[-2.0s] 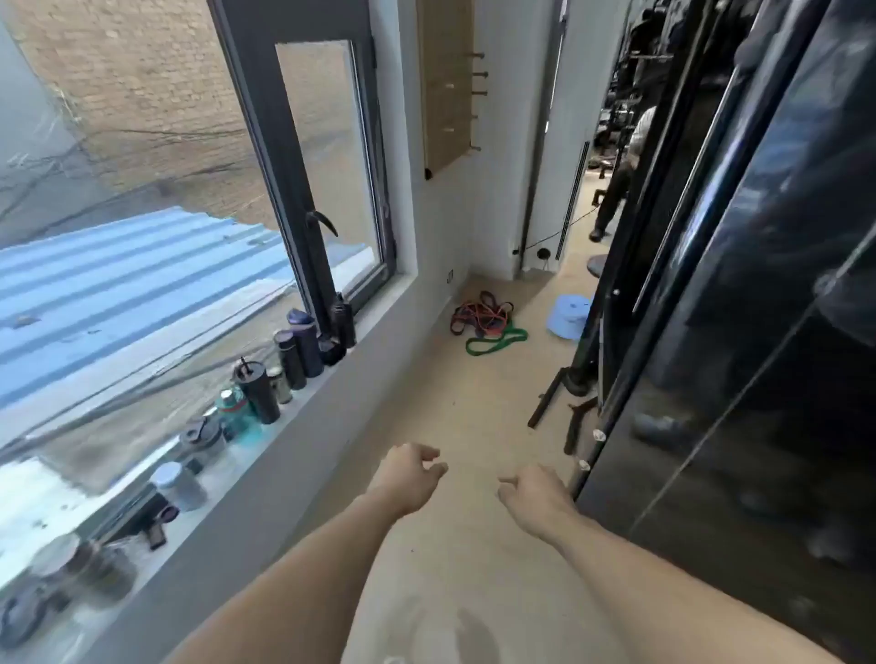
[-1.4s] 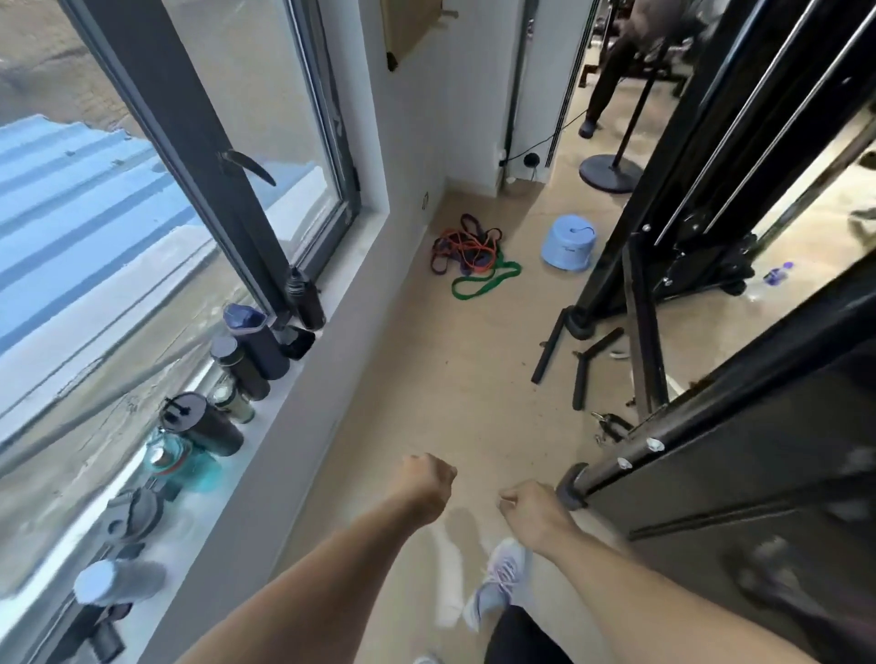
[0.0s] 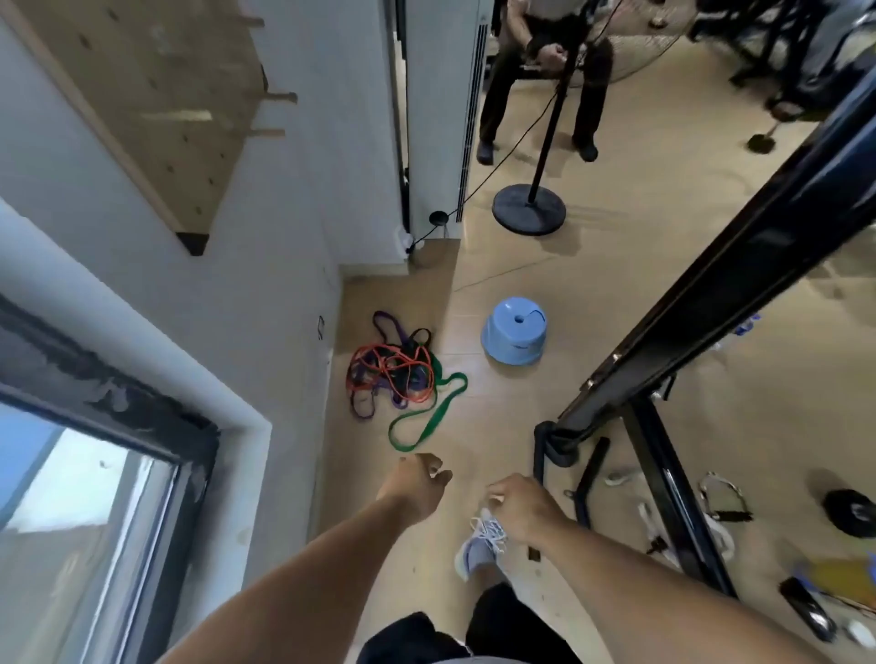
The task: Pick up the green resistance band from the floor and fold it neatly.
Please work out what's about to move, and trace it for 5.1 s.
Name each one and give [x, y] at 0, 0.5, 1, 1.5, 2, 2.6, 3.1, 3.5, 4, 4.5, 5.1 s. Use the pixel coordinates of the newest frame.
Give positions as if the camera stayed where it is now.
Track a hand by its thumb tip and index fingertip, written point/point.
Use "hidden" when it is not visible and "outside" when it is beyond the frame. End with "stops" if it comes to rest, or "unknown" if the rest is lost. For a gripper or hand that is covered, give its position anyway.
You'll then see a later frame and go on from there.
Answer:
green resistance band: [428, 409] [428, 409] [428, 409] [428, 409] [428, 409] [428, 409] [428, 409] [428, 409] [428, 409] [442, 405] [411, 344]
left hand: [446, 472]/[440, 470] [480, 333]/[470, 333] [464, 281]/[456, 286] [456, 247]/[448, 258] [426, 217]/[426, 229] [440, 256]/[436, 263] [467, 275]/[463, 289] [439, 267]/[438, 277] [417, 357]/[415, 368] [423, 350]/[411, 362] [434, 295]/[417, 304]
right hand: [488, 503]/[487, 496] [532, 349]/[533, 351] [510, 275]/[508, 280] [494, 246]/[497, 238] [461, 211]/[462, 214] [450, 224]/[441, 236] [457, 234]/[445, 248] [439, 262]/[433, 276] [458, 354]/[454, 367] [458, 368]/[460, 374] [437, 299]/[431, 299]

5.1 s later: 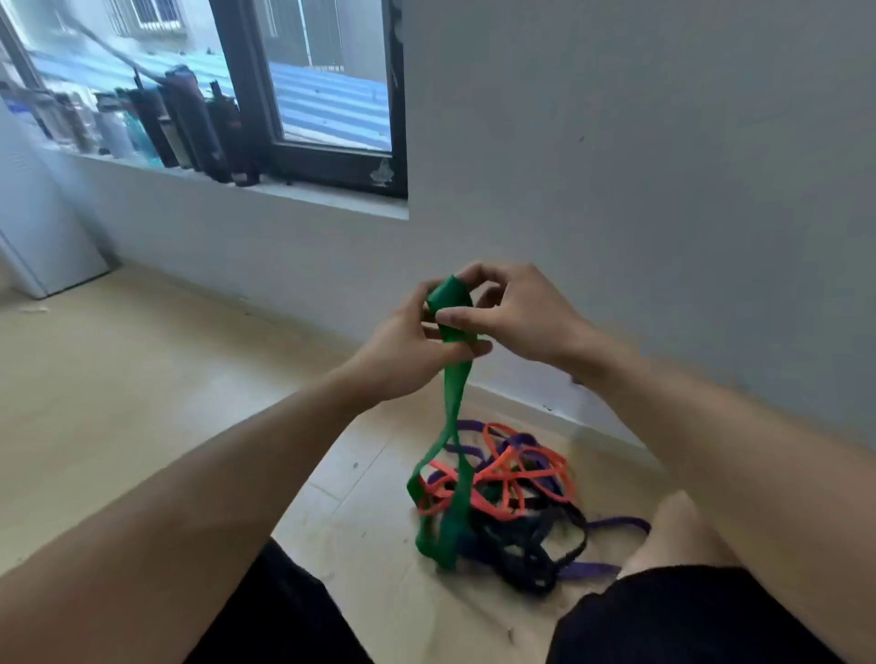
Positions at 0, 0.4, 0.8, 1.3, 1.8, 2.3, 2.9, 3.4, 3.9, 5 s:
green resistance band: [452, 397] [471, 375] [456, 341] [433, 349] [454, 351] [452, 365] [472, 353] [453, 350] [450, 377] [451, 388]
left hand: [479, 351]/[456, 293] [496, 296]/[486, 291] [441, 251]/[439, 258] [395, 261]/[394, 268] [443, 280]/[447, 285] [381, 322]/[379, 328] [471, 329]/[479, 342] [420, 287]/[427, 299] [405, 275]/[410, 288] [463, 366]/[460, 345]
right hand: [441, 316]/[444, 301] [472, 389]/[471, 335] [430, 426]/[440, 425] [418, 416]/[428, 425] [402, 427]/[403, 400] [439, 367]/[447, 357] [456, 294]/[457, 300] [475, 384]/[473, 379] [443, 376]/[443, 355] [471, 336]/[476, 302]

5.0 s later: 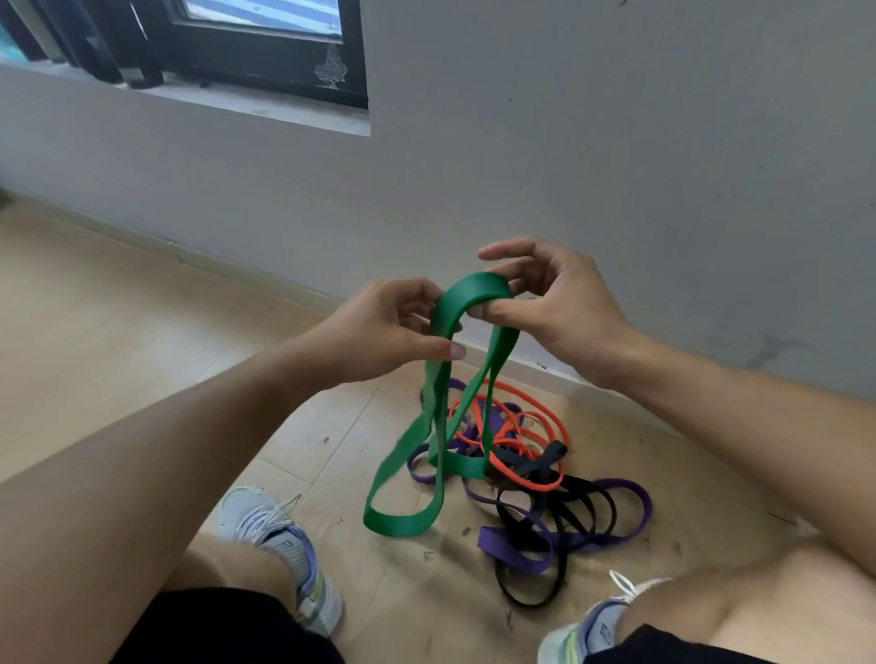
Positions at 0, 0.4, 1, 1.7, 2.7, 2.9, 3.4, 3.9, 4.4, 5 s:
green resistance band: [445, 383] [431, 373] [422, 393] [432, 376] [427, 369] [448, 382] [454, 419] [421, 411] [435, 407] [444, 393]
left hand: [461, 354]/[455, 321] [433, 308]/[429, 283] [468, 321]/[434, 296] [449, 246]/[418, 223] [298, 205]/[287, 205] [321, 289]/[316, 298] [454, 456]/[455, 330] [448, 407]/[423, 387] [435, 407]/[434, 387] [459, 402]/[440, 370]
right hand: [473, 310]/[479, 258] [495, 294]/[501, 249] [448, 394]/[438, 353] [411, 404]/[416, 390] [448, 427]/[444, 408] [462, 409]/[465, 394] [451, 436]/[449, 416] [434, 411]/[433, 362] [445, 425]/[443, 384] [458, 388]/[456, 346]

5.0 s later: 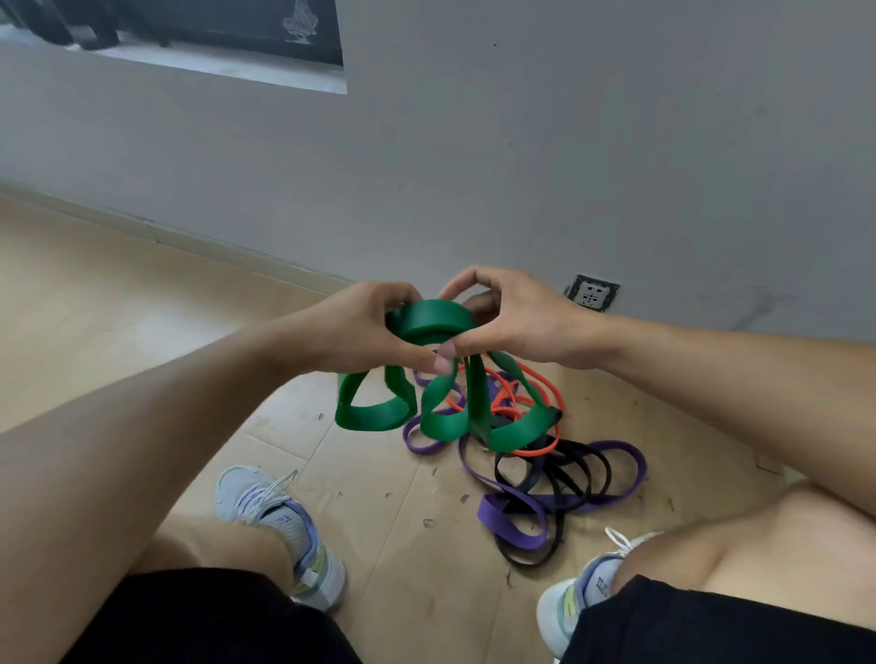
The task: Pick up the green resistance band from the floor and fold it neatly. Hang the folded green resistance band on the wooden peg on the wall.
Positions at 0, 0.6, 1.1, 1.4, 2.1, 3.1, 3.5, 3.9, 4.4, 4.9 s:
green resistance band: [435, 359] [431, 342] [428, 353] [426, 368] [430, 366] [642, 266] [793, 182] outside outside outside
left hand: [451, 366]/[430, 335] [438, 337]/[417, 313] [436, 352]/[412, 334] [449, 342]/[427, 326] [453, 341]/[434, 312] [657, 176]/[636, 116] outside outside outside unknown
right hand: [450, 353]/[446, 310] [464, 362]/[458, 321] [467, 332]/[458, 305] [458, 355]/[445, 318] [441, 340]/[459, 312] [700, 150]/[705, 120] outside outside unknown

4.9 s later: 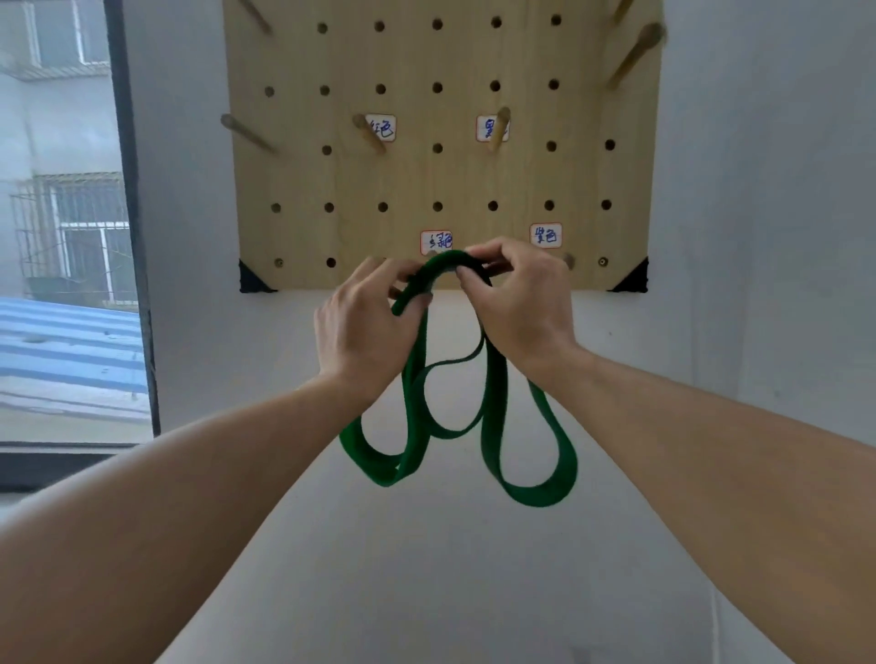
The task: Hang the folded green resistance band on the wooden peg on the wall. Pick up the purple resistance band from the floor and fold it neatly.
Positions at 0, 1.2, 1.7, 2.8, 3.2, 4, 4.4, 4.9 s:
green resistance band: [458, 372] [434, 335] [433, 339] [435, 340] [419, 331] [418, 381] hidden hidden
left hand: [428, 289]/[424, 263] [407, 256]/[416, 236] [403, 280]/[405, 260] [422, 310]/[415, 300] [397, 395]/[362, 356] outside outside outside
right hand: [461, 265]/[464, 253] [438, 257]/[443, 241] [450, 261]/[448, 249] [453, 271]/[447, 254] [468, 369]/[471, 347] outside outside outside

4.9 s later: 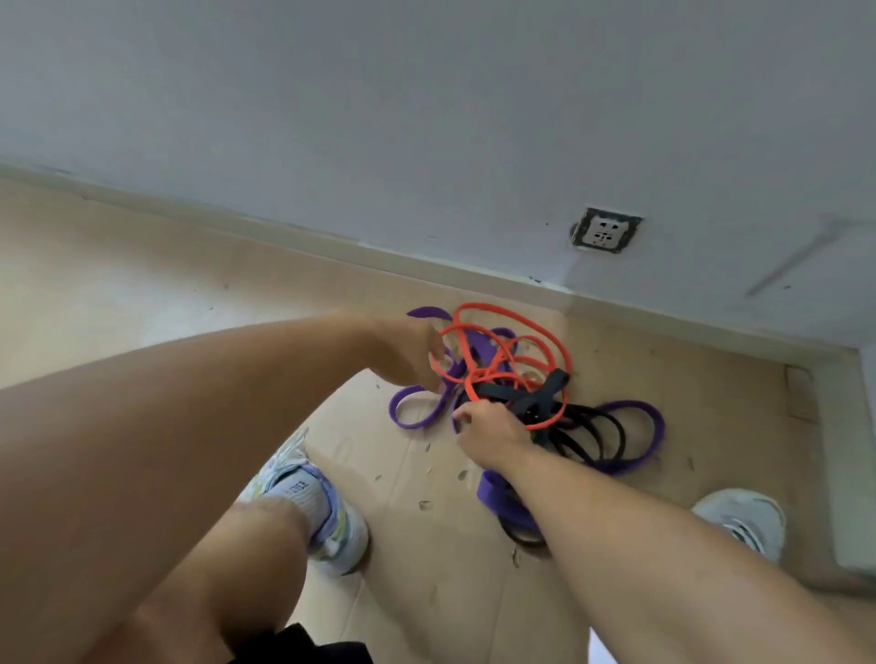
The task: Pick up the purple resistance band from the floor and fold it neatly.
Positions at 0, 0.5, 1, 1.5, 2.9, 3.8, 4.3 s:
purple resistance band: [490, 411] [485, 438] [426, 339] [471, 291] [469, 360] [423, 368] [416, 378]
left hand: [445, 388]/[439, 356] [415, 406]/[412, 371] [429, 328]/[427, 274] [457, 217]/[456, 208] [426, 329]/[456, 288] [445, 340]/[438, 352] [440, 393]/[431, 382]
right hand: [473, 437]/[459, 434] [482, 467]/[474, 453] [417, 270]/[398, 247] [474, 299]/[471, 220] [444, 330]/[449, 303] [477, 319]/[464, 317] [475, 327]/[465, 354]

